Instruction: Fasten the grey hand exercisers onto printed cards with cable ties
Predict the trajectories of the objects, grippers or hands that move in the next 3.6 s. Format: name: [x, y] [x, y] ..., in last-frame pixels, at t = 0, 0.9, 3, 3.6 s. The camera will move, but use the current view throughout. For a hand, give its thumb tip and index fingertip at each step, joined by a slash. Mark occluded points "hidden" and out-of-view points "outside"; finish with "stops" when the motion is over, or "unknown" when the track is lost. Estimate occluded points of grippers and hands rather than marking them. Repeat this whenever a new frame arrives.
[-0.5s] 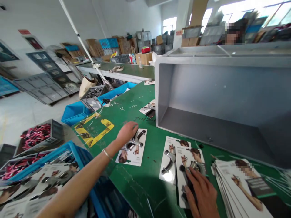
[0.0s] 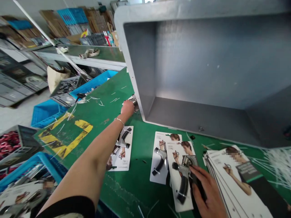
white card with grey hand exerciser: [121, 148] [121, 148] [121, 148] [137, 143]
dark and white card with grey hand exerciser: [133, 102] [75, 198] [99, 164] [117, 137]
white card with grey hand exerciser: [183, 174] [188, 206] [191, 204] [174, 161]
white card with grey hand exerciser: [161, 157] [163, 160] [164, 163] [156, 163]
left hand: [133, 106]/[132, 105] [61, 209]/[71, 191] [105, 167]/[105, 162] [136, 138]/[135, 138]
right hand: [195, 184]/[192, 169] [153, 151]/[154, 150] [205, 212]/[198, 192] [181, 169]/[178, 159]

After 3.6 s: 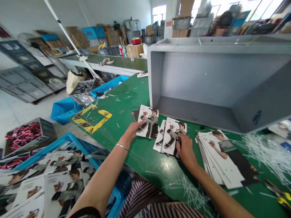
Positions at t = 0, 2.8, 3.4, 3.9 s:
white card with grey hand exerciser: [148, 122] [16, 136] [49, 127] hidden
left hand: [147, 120]/[145, 122] [38, 136]/[29, 140] [63, 129]/[57, 132] [77, 140]/[58, 140]
right hand: [178, 141]/[177, 135] [124, 155]/[120, 159] unknown

